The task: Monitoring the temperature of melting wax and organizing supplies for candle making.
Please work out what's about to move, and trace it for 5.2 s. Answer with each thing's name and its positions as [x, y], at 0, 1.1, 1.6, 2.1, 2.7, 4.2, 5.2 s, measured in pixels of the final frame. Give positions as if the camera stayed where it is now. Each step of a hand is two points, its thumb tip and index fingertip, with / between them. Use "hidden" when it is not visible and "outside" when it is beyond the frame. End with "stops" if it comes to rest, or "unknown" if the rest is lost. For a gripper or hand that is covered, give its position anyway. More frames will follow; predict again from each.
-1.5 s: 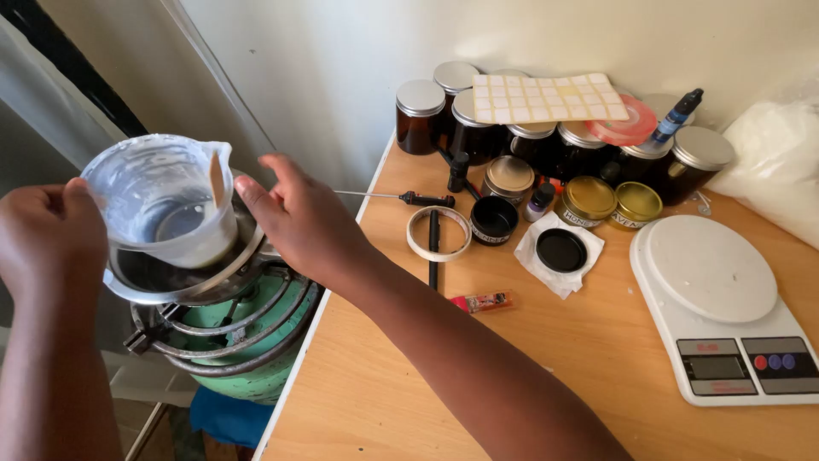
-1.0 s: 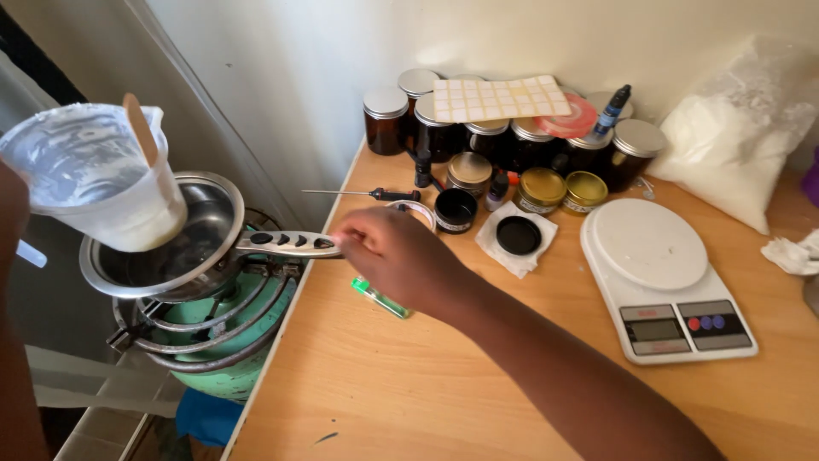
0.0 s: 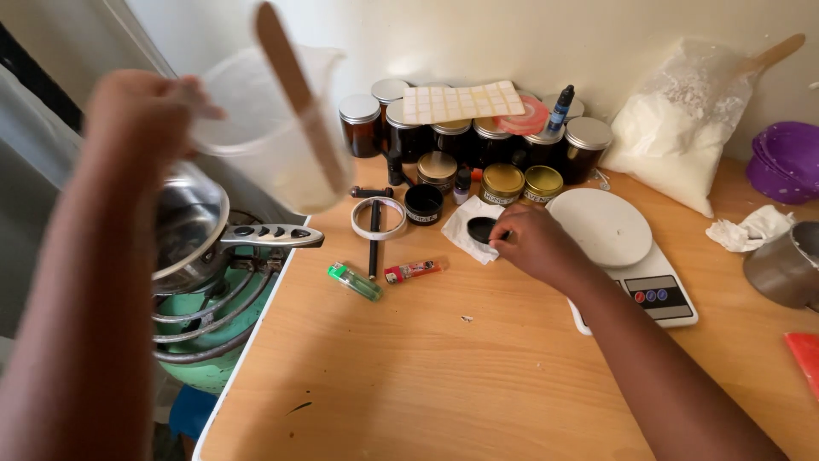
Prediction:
clear plastic measuring jug with wooden stirrer: [279, 128] [487, 199] [486, 199] [494, 200] [505, 201] stops
round black lid: [484, 230] [493, 312] [493, 314] [478, 317] [471, 299] [472, 272] [472, 272]
digital probe thermometer: [360, 192] [360, 192] [360, 192] [360, 192] [360, 192] [328, 169] [332, 152]
left hand: [202, 109]/[217, 106] [444, 152]/[437, 168] [433, 221]/[416, 186] [440, 234]/[435, 193] [455, 249]/[454, 200] [374, 183]/[385, 144] [246, 232]/[217, 246]
right hand: [490, 244]/[493, 244] [512, 332]/[514, 335] [486, 322]/[486, 308] [469, 328]/[472, 312] [470, 321]/[472, 307] [433, 319]/[449, 323] [378, 130]/[382, 118]

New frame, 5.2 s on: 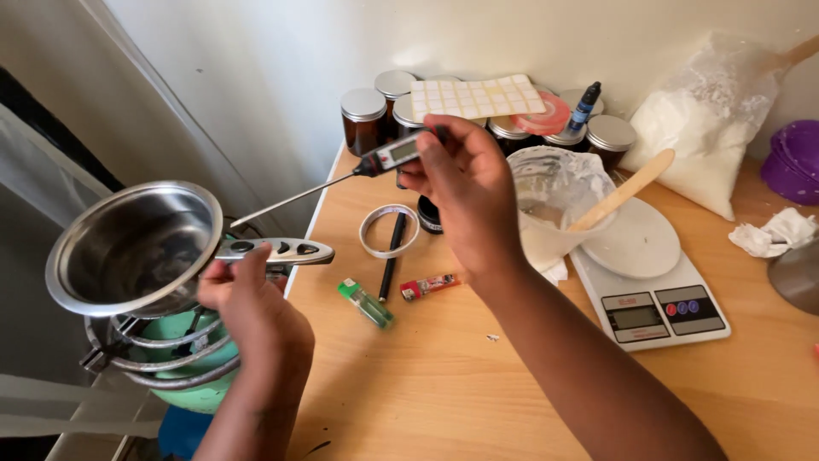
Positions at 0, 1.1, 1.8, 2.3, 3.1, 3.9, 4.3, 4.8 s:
digital probe thermometer: [371, 164] [324, 156] [324, 84] [317, 90] [319, 102] [324, 113] [272, 141] [257, 170]
green lighter: [366, 302] [384, 295] [437, 310] hidden hidden hidden [478, 283] [478, 283]
thin roll of tape: [389, 230] [389, 230] [389, 230] [389, 230] [367, 254] [398, 244] stops
black pen-shaped probe cover: [392, 256] [386, 279] [385, 227] [377, 216] stops
left hand: [259, 249]/[224, 265] [350, 282]/[354, 270] [425, 299]/[427, 295] [442, 305]/[454, 273] [394, 281]/[394, 276] [369, 281]/[350, 257] [274, 227]/[261, 250] [281, 239]/[268, 249]
right hand: [428, 139]/[427, 123] [358, 146]/[363, 144] [377, 73]/[378, 77] [368, 79]/[369, 80] [367, 88]/[373, 97] [367, 99]/[373, 107] [312, 128]/[314, 129] [291, 159]/[291, 159]

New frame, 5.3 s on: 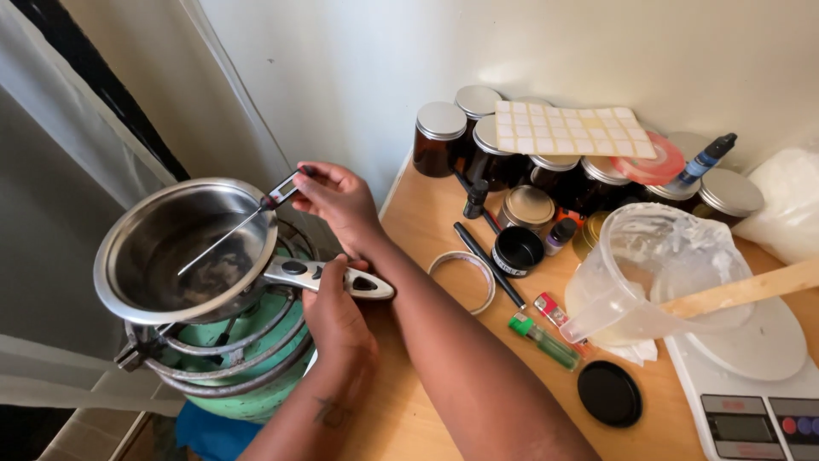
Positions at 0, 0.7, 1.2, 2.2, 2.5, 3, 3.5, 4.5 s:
digital probe thermometer: [270, 201] [254, 219] [258, 213] [258, 214] [259, 215] [260, 215] [261, 214] [276, 192]
steel saucepan: [188, 251] [195, 238] [197, 238] [200, 236] stops
right hand: [299, 178]/[302, 165] [272, 203]/[268, 176] [278, 192]/[275, 168] [279, 190]/[277, 168] [279, 189]/[276, 169] [280, 189]/[278, 169] [282, 188]/[280, 167] [297, 170]/[299, 146]

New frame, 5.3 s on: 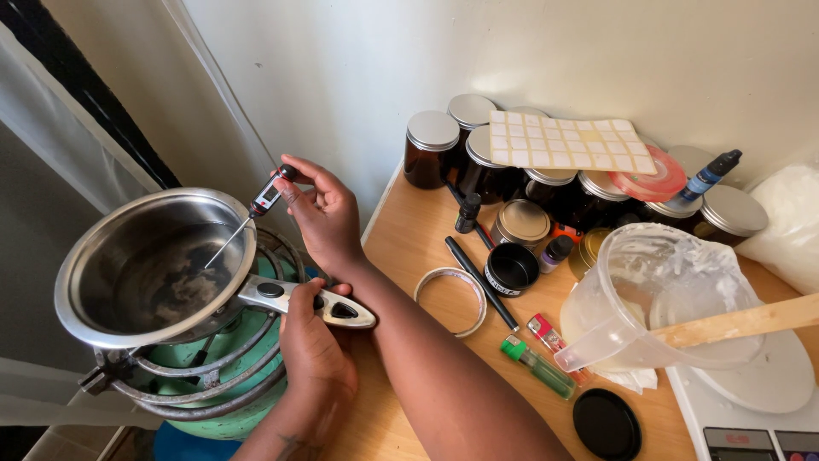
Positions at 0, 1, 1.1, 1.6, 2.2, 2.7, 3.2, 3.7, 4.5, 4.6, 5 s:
steel saucepan: [157, 268] [160, 267] [160, 268] [160, 267] [160, 267] [160, 268] [166, 267] [173, 267] [179, 269] [178, 270] [168, 270]
right hand: [279, 185]/[284, 158] [276, 187]/[275, 162] [275, 188]/[275, 162] [274, 189]/[274, 163] [273, 189]/[273, 163] [275, 190]/[273, 163] [276, 189]/[276, 163] [276, 188]/[275, 162] [275, 190]/[271, 165] stops

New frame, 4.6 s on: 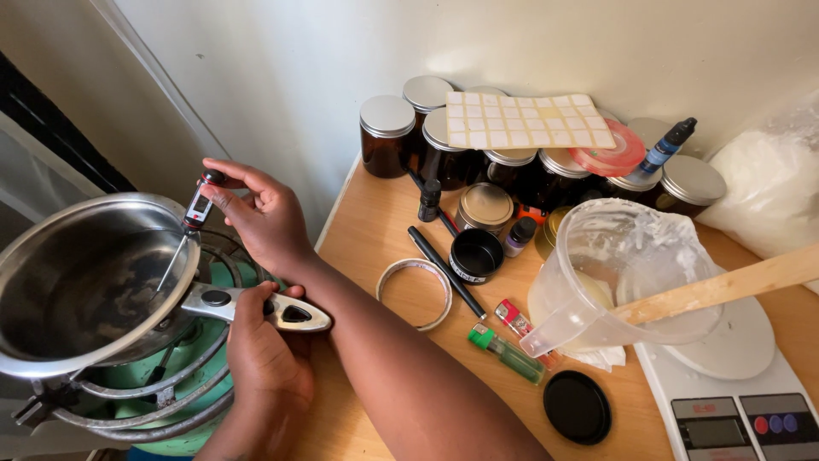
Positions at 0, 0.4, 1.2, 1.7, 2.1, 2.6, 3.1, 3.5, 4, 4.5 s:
steel saucepan: [96, 284] [84, 286] stops

